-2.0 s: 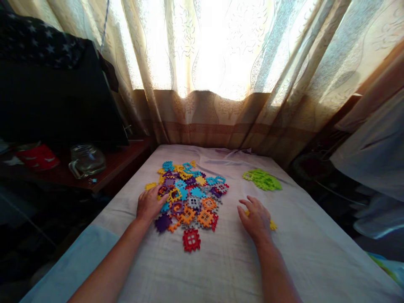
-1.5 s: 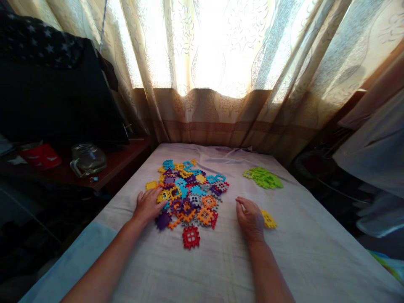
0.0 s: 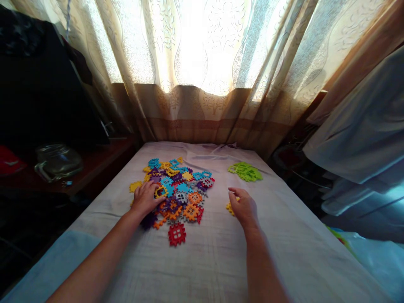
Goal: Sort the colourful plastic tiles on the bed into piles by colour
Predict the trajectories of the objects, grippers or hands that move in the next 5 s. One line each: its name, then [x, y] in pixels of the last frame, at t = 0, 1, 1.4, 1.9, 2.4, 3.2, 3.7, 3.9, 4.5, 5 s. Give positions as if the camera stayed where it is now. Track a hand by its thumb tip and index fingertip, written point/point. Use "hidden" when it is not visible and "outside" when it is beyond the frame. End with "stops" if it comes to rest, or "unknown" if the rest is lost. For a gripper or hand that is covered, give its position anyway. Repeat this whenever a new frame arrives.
yellow open frame tile: [160, 193] [245, 199] hidden hidden hidden hidden hidden hidden hidden hidden
solid yellow tile: hidden [141, 199] [142, 201] [184, 205] [243, 196] hidden hidden hidden hidden hidden
yellow window tile: hidden hidden hidden [140, 200] [140, 200] [139, 202] [182, 206] [203, 199] [248, 213] hidden
left hand: [162, 197]/[159, 189] [143, 198]/[140, 190] [143, 204]/[139, 197] [182, 202]/[181, 200] [142, 198]/[138, 193] [140, 206]/[134, 200] [181, 216]/[177, 198] [181, 213]/[178, 194] [130, 195]/[127, 188] [135, 191]/[133, 183]
right hand: [232, 193]/[228, 190] [251, 198]/[250, 196] [250, 195]/[250, 193] [190, 205]/[188, 201] [250, 196]/[248, 193] [237, 190]/[234, 188] [191, 201]/[189, 195] [211, 197]/[207, 197] [254, 198]/[248, 195] [245, 194]/[241, 194]

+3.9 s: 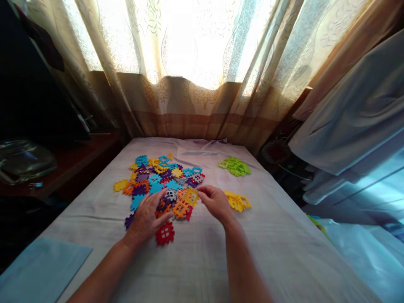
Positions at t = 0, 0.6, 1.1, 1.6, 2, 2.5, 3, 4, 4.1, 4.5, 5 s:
yellow window tile: [191, 196] [236, 208] hidden hidden hidden hidden hidden hidden hidden hidden hidden
solid yellow tile: [121, 185] [121, 185] [122, 186] [111, 185] [180, 194] [233, 201] hidden hidden hidden hidden hidden
left hand: [169, 212]/[166, 192] [114, 196]/[111, 188] [119, 191]/[118, 182] [114, 188]/[106, 182] [173, 201]/[171, 185] [172, 209]/[172, 195] [130, 210]/[129, 198] stops
right hand: [200, 194]/[196, 194] [243, 193]/[237, 190] [233, 189]/[230, 189] [230, 188]/[227, 188] [205, 191]/[203, 187] [239, 195]/[232, 191] [233, 189]/[227, 183] [160, 196]/[161, 189] [171, 182]/[171, 179] [175, 175]/[177, 170] [175, 177]/[175, 171]

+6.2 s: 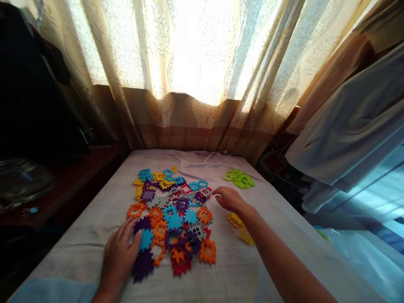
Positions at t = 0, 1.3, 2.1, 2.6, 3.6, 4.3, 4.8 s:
yellow toothed tile: [174, 170] [174, 170] [173, 170] [179, 189] [212, 200] hidden hidden
right hand: [218, 197]/[211, 195] [163, 196]/[162, 194] [166, 175]/[168, 170] [180, 192]/[175, 193] [213, 202]/[214, 198] [210, 201]/[208, 197] [196, 208]/[197, 200]

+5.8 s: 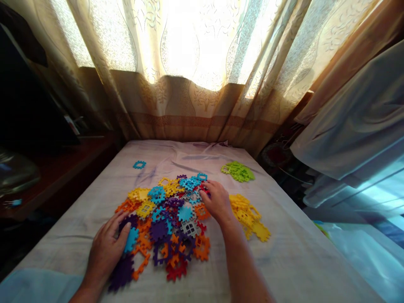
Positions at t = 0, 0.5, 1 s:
yellow toothed tile: [172, 189] [170, 189] [181, 188]
right hand: [203, 191]/[202, 186] [174, 194]/[172, 187] [189, 190]/[186, 189]

